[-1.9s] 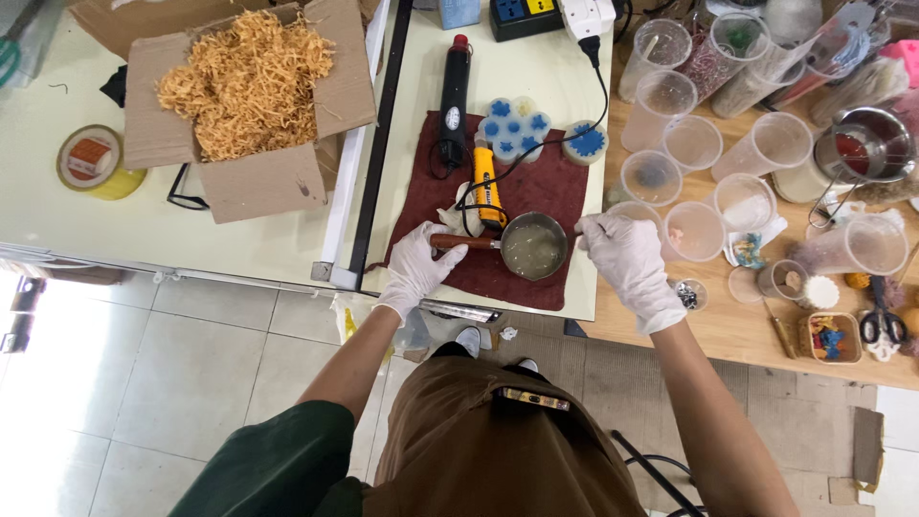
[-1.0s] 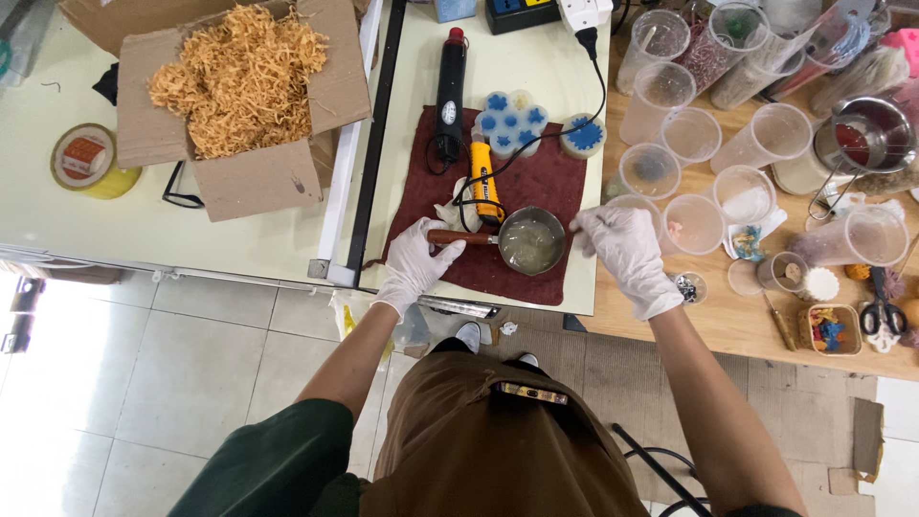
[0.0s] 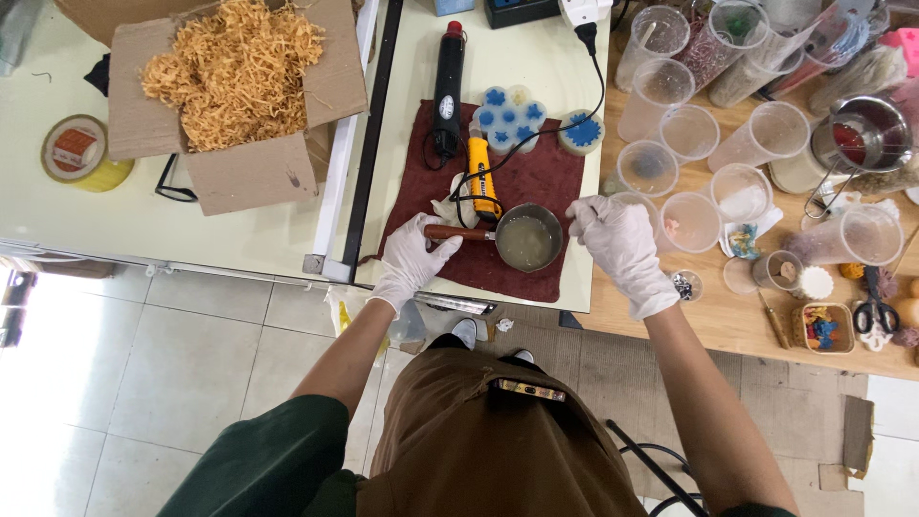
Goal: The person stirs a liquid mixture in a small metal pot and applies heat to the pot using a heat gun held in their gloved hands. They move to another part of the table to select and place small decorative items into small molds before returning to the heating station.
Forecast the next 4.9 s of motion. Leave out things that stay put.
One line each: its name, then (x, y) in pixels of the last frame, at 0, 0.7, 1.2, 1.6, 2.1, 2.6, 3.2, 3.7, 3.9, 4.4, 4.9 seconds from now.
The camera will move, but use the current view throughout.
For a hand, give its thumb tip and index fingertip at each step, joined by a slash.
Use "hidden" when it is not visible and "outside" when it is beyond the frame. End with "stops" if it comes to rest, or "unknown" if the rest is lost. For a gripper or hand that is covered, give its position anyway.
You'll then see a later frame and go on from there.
thin gold stirring spoon: (566, 220) (564, 224) (555, 237) (547, 242) (548, 224) (547, 237) (564, 229) (537, 254) (537, 256) (557, 257) (550, 256)
left hand: (463, 239)/(443, 231) (464, 240)/(445, 229) (465, 240)/(443, 230) (465, 240)/(444, 231) (459, 234)/(445, 228) (459, 235)/(442, 225) (459, 235)/(444, 227) (461, 247)/(443, 217) (471, 263)/(453, 233) (494, 270)/(476, 259) (490, 271)/(476, 260)
right hand: (578, 207)/(572, 215) (577, 208)/(567, 217) (574, 215)/(566, 226) (565, 218)/(558, 228) (557, 204)/(552, 213) (564, 228)/(557, 226) (575, 219)/(566, 221) (551, 253)/(550, 255) (567, 272)/(565, 266) (570, 253)/(576, 256) (564, 252)/(566, 255)

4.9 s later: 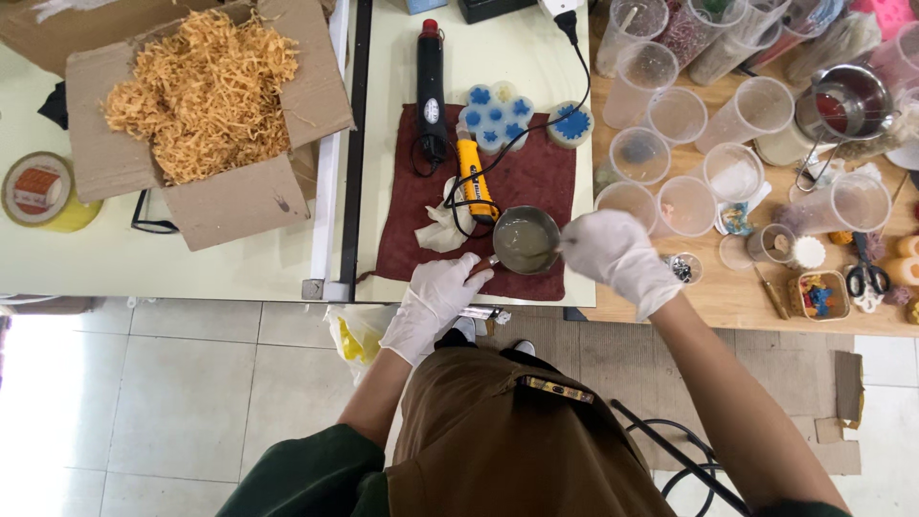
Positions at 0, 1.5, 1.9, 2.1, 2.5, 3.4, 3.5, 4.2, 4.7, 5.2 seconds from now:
small metal pot with wooden handle: (526, 240) (555, 254) (578, 256) (607, 273) (716, 328) outside outside outside outside outside
thin gold stirring spoon: (547, 253) hidden hidden hidden hidden outside outside outside outside outside
left hand: (489, 274)/(473, 264) (507, 280)/(493, 268) (520, 285)/(506, 270) (541, 293)/(525, 279) (650, 332)/(627, 319) outside outside outside outside outside
right hand: (561, 248)/(563, 250) (555, 220)/(560, 218) (618, 247)/(628, 251) (662, 283)/(660, 281) (785, 359)/(788, 377) outside outside outside outside outside

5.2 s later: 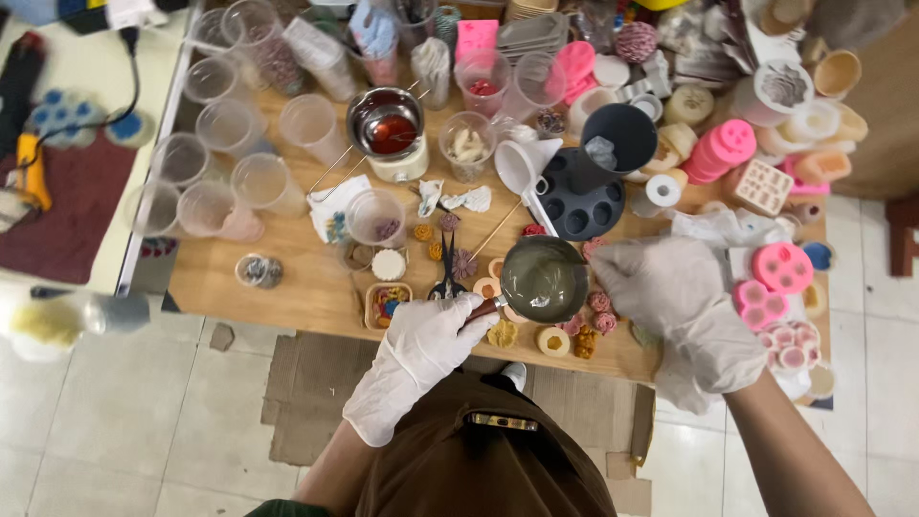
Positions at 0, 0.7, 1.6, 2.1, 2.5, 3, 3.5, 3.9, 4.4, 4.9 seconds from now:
small metal pot with wooden handle: (544, 279) (533, 252) (522, 243) (465, 235) (273, 276) (9, 290) (32, 225) (78, 218) (65, 221) (65, 221)
thin gold stirring spoon: (582, 263) (557, 269) (561, 259) (512, 243) (315, 262) (73, 256) (38, 220) (73, 212) (51, 222) (40, 211)
black heat gun with red nozzle: (17, 89) (17, 89) (17, 89) (17, 89) (17, 89) (17, 89) (17, 89) (17, 89) (36, 117) outside
left hand: (490, 321)/(479, 304) (485, 299)/(466, 288) (466, 287)/(453, 273) (421, 292)/(408, 279) (250, 346)/(236, 340) outside outside/(2, 272) (38, 256)/(46, 248) (25, 105)/(1, 89) outside
right hand: (591, 265)/(592, 258) (589, 273)/(580, 263) (598, 291)/(606, 290) (558, 264)/(561, 259) (353, 258)/(354, 252) (113, 253)/(105, 248) (62, 222)/(59, 219) (91, 208)/(94, 210) (63, 220)/(71, 221) (55, 204)/(62, 207)

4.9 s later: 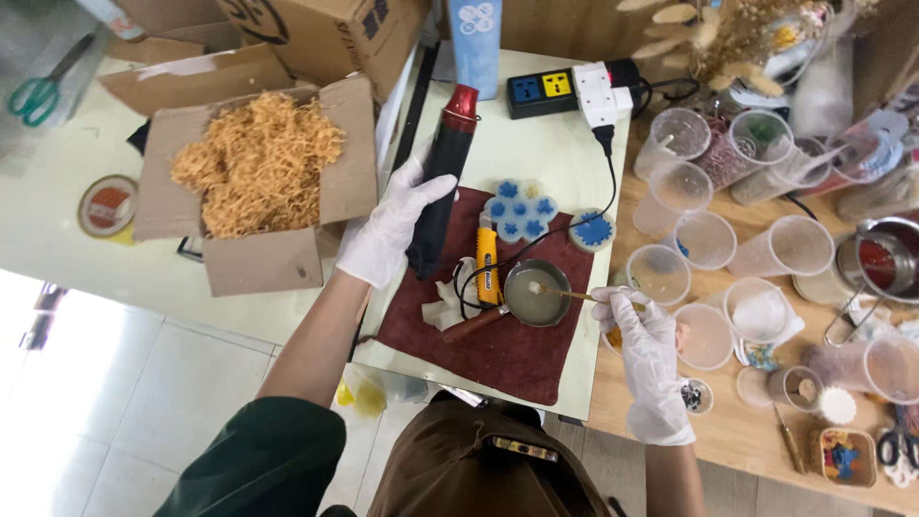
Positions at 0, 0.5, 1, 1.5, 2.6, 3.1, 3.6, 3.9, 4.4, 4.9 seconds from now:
black heat gun with red nozzle: (441, 180) (398, 207) (400, 219) (421, 184) (430, 262) (429, 248) (427, 224) (425, 226) (400, 219) (423, 251)
left hand: (454, 185)/(446, 134) (385, 202)/(396, 170) (394, 210)/(403, 190) (423, 225)/(446, 148) (433, 262)/(457, 248) (418, 232)/(447, 222) (409, 240)/(434, 215) (421, 292)/(431, 216) (406, 299)/(386, 190) (411, 324)/(419, 216)
right hand: (617, 297)/(599, 295) (602, 297)/(585, 295) (617, 295)/(601, 295) (618, 307)/(601, 304) (629, 309)/(610, 307) (629, 310)/(613, 306) (628, 308)/(611, 303) (630, 305)/(612, 300) (635, 300)/(616, 298) (630, 296)/(613, 294)

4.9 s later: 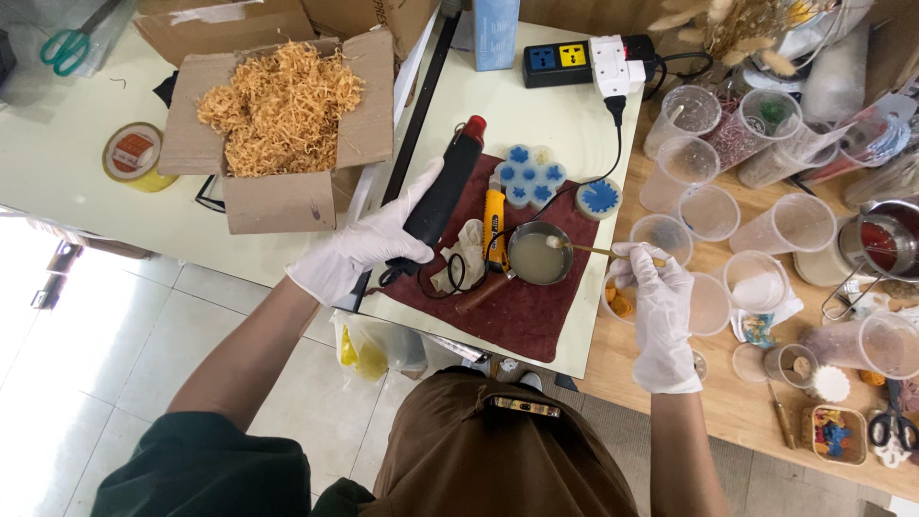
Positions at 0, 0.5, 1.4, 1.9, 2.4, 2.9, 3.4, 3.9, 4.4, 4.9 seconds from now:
thin gold stirring spoon: (590, 250) (594, 243) (577, 251) (583, 252) (583, 253) (584, 254) (590, 262) (589, 261) (588, 260) (566, 263)
black heat gun with red nozzle: (441, 194) (437, 217) (469, 228) (477, 226) stops
left hand: (425, 259)/(440, 157) (390, 250)/(439, 187) (412, 227)/(472, 206) (420, 221)/(484, 205) (418, 220)/(482, 206) (412, 230)/(484, 201) (423, 215)/(487, 197) (419, 213)/(488, 201) (420, 213)/(487, 201) (424, 226)/(489, 205)
right hand: (638, 250)/(622, 250) (649, 237)/(627, 241) (600, 247)/(584, 249) (613, 251)/(594, 253) (612, 250)/(595, 253) (621, 249)/(602, 251) (641, 266)/(619, 267) (641, 267)/(620, 265) (639, 265)/(618, 263) (598, 267)/(584, 263)

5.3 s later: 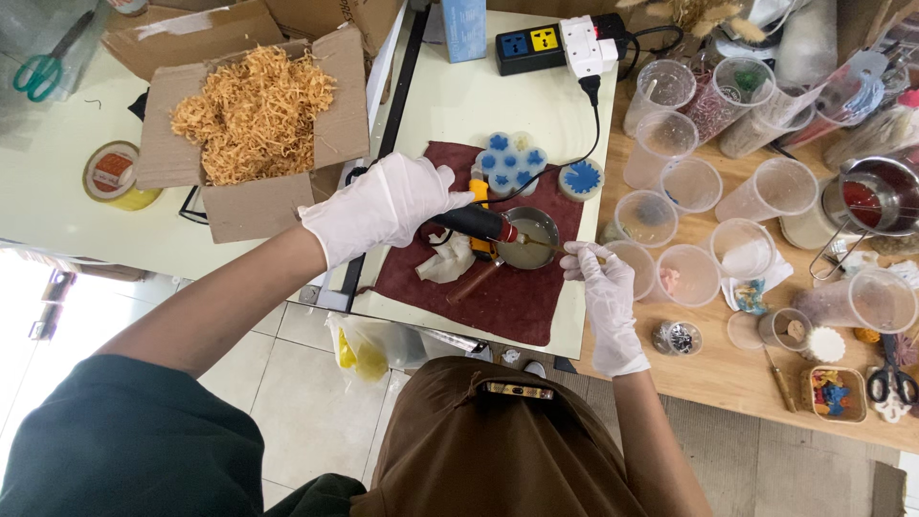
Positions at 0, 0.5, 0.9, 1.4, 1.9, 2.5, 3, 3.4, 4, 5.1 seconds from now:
small metal pot with wooden handle: (526, 238) (526, 238) (526, 238) (526, 238) (526, 238) (526, 238) (526, 238) (526, 238) (526, 238) (543, 250)
black heat gun with red nozzle: (458, 217) (465, 214) (464, 214) (464, 214) (467, 215) (453, 212) (469, 203) (466, 212) (445, 170) (448, 176)
left hand: (409, 221)/(470, 196) (410, 219)/(475, 192) (413, 213)/(476, 189) (404, 217)/(473, 191) (397, 206)/(473, 185) (403, 195)/(430, 185) (400, 186)/(465, 169) (394, 202)/(474, 193) (410, 217)/(429, 157) (511, 287)/(505, 283)

